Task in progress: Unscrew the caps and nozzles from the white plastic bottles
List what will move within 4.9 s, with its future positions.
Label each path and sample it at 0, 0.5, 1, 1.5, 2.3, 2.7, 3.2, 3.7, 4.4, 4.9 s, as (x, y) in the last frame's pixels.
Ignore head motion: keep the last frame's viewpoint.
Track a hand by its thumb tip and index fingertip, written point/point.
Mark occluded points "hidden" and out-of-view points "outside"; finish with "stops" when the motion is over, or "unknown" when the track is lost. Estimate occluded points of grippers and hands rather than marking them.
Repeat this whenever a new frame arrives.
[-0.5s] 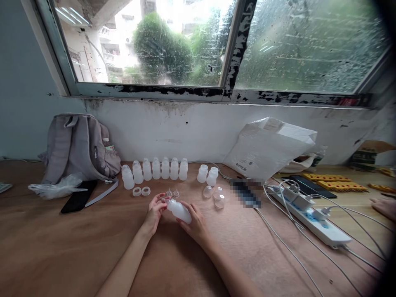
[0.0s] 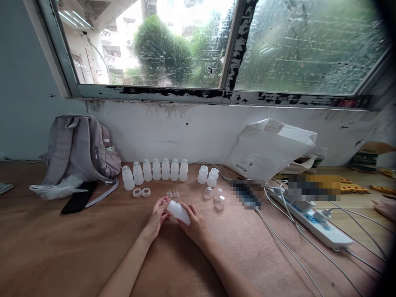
white plastic bottle: (181, 213) (178, 223) (175, 230) (176, 227) (169, 215) (174, 223) (177, 238) stops
white screw collar with clear nozzle: (170, 205) (169, 206) (166, 212) (167, 208) (168, 197) (177, 203) (189, 222) (188, 220) (187, 216) (187, 216)
clear dome cap: (220, 202) (220, 202) (220, 202) (220, 202) (220, 202) (208, 201) (199, 215) (191, 216) (191, 211) (190, 211)
left hand: (168, 200)/(169, 197) (169, 201)/(172, 195) (172, 208)/(172, 208) (170, 202)/(173, 201) (168, 200)/(174, 206) (178, 206)/(181, 210) (189, 227)/(189, 227) (189, 227)/(189, 226) (189, 234)/(189, 222) (190, 231)/(188, 225)
right hand: (181, 219)/(180, 203) (177, 218)/(178, 214) (171, 231)/(177, 220) (172, 223)/(177, 217) (217, 199)/(226, 194) (212, 194)/(210, 193) (199, 200)/(200, 209) (192, 205)/(191, 207) (196, 208)/(192, 203) (194, 209)/(190, 205)

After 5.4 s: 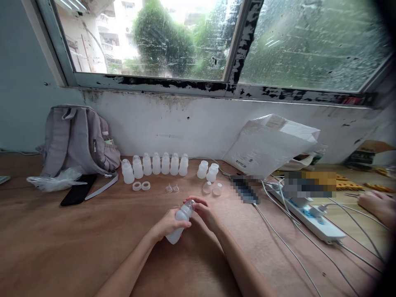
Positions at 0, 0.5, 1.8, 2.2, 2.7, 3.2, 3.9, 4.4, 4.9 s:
white plastic bottle: (178, 228) (181, 213) (193, 168) stops
white screw collar with clear nozzle: (186, 210) (187, 196) (194, 160) stops
clear dome cap: (189, 205) (188, 192) (195, 156) stops
white screw collar ring: (146, 186) (146, 186) (146, 186) (146, 186) (145, 186) (155, 197) (176, 206) (176, 202) (176, 203)
clear silicone nozzle: (176, 188) (176, 188) (176, 188) (176, 188) (182, 192) (185, 202) (180, 205) (178, 202) (176, 202)
left hand: (190, 223)/(188, 217) (183, 203)/(183, 194) (163, 192)/(165, 192) (159, 194)/(159, 191) (155, 195)/(152, 184) (162, 200)/(160, 189) (181, 210)/(182, 199) (179, 203)/(179, 197) (174, 199)/(178, 195)
right hand: (194, 204)/(189, 199) (189, 186)/(185, 181) (195, 161)/(194, 154) (180, 179)/(177, 174) (183, 193)/(182, 190) (183, 204)/(184, 199) (185, 212)/(179, 201) (181, 206)/(179, 199) (180, 203)/(179, 201)

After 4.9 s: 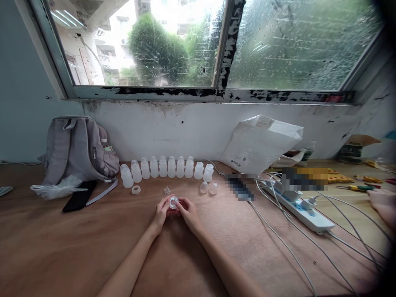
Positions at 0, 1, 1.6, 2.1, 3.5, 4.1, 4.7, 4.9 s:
white screw collar ring: (173, 203) (175, 205) (175, 207) (174, 208) (170, 202) (169, 208) (170, 208) (171, 211)
clear silicone nozzle: (173, 202) (175, 205) (175, 208) (174, 209) (169, 200) (169, 208) (171, 209) (172, 212)
left hand: (171, 199)/(175, 195) (174, 208)/(176, 203) (174, 204)/(176, 205) (174, 204)/(175, 208) (170, 200)/(173, 199) (169, 199)/(171, 209) (169, 202)/(172, 201) (171, 206)/(176, 201)
right hand: (177, 203)/(176, 201) (178, 208)/(177, 203) (178, 203)/(177, 206) (177, 204)/(177, 209) (178, 201)/(177, 197) (172, 211)/(172, 220) (175, 207)/(175, 215) (176, 205)/(176, 213)

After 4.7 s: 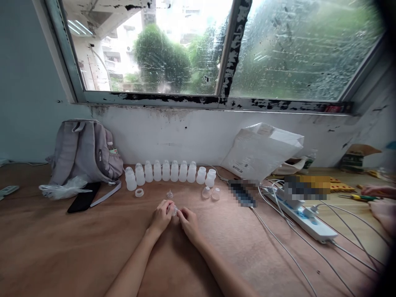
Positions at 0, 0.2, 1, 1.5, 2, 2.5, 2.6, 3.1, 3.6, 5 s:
white screw collar ring: (174, 211) (175, 214) (163, 205) (163, 203) (163, 201) (164, 196) (164, 195) (166, 197) (168, 199) (166, 202)
clear silicone nozzle: (174, 212) (176, 215) (163, 205) (163, 203) (163, 200) stops
white plastic bottle: (201, 176) (201, 176) (199, 175) (198, 176) (184, 195) (182, 196) (181, 198) (178, 204) (179, 203) (176, 212)
left hand: (172, 205)/(176, 205) (174, 210)/(179, 204) (167, 203)/(164, 202) (167, 202)/(163, 200) (166, 199)/(164, 198) (162, 194)/(162, 195) (160, 194)/(162, 195) (161, 194)/(163, 196) (164, 197)/(165, 201) (166, 197)/(163, 189)
right hand: (178, 210)/(179, 218) (179, 209)/(180, 216) (201, 173)/(202, 167) (200, 173)/(200, 172) (187, 187)/(187, 185) (181, 202)/(182, 195) (181, 205)/(181, 196) (179, 210)/(179, 198) (182, 208)/(180, 197) (175, 210)/(174, 210)

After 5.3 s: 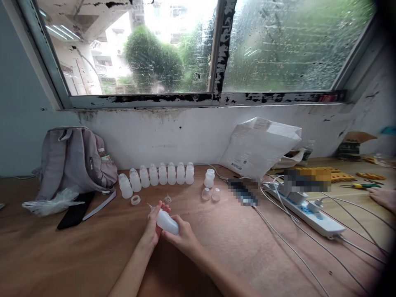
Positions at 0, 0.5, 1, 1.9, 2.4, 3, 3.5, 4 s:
white screw collar ring: (158, 214) (157, 217) (164, 210) (163, 202) (167, 200) (183, 208) stops
clear silicone nozzle: (152, 208) (150, 211) (160, 204) (159, 195) (165, 192) (187, 204) stops
white plastic bottle: (168, 224) (170, 230) (171, 225) (169, 217) (169, 217) (175, 223) stops
clear dome cap: (205, 195) (205, 195) (205, 195) (206, 194) (203, 199) (194, 198) (189, 202) (189, 205)
left hand: (162, 204)/(165, 206) (163, 210)/(162, 206) (165, 205)/(165, 198) (168, 208)/(167, 205) (171, 210)/(167, 202) (181, 219)/(180, 210) stops
right hand: (166, 231)/(168, 222) (171, 225)/(167, 232) (173, 219)/(166, 228) (204, 200)/(203, 190) (200, 198)/(201, 191) (200, 198)/(200, 190) (193, 205)/(193, 194) (196, 201)/(194, 199)

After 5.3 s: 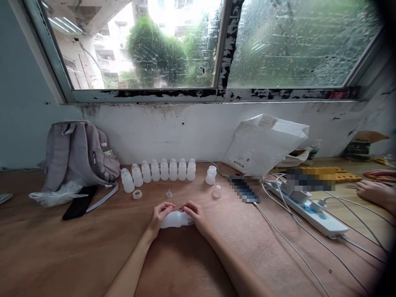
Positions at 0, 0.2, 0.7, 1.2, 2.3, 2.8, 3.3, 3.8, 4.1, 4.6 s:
white screw collar ring: (184, 219) (183, 220) (183, 220) (183, 220) (180, 202) (197, 175) (199, 166) stops
clear silicone nozzle: (189, 219) (188, 220) (187, 220) (187, 221) (184, 198) (198, 170) (200, 163) stops
white plastic bottle: (171, 219) (170, 220) (171, 219) (171, 219) (169, 211) (194, 184) (198, 175) stops
clear dome cap: (189, 219) (189, 220) (188, 220) (188, 221) (184, 198) (198, 170) (200, 163) stops
left hand: (173, 207)/(175, 208) (169, 204)/(173, 205) (169, 202)/(170, 202) (169, 203)/(171, 202) (165, 201)/(164, 198) (165, 203)/(164, 199) (166, 203)/(164, 199) (166, 204)/(165, 199) (166, 205)/(166, 201) (156, 203)/(158, 198)
right hand: (184, 207)/(182, 210) (184, 206)/(179, 212) (184, 206)/(182, 215) (184, 207)/(182, 215) (185, 195)/(185, 194) (195, 170)/(196, 166) (198, 165)/(199, 161) (199, 165)/(200, 160) (200, 163)/(200, 156) (170, 194)/(170, 192)

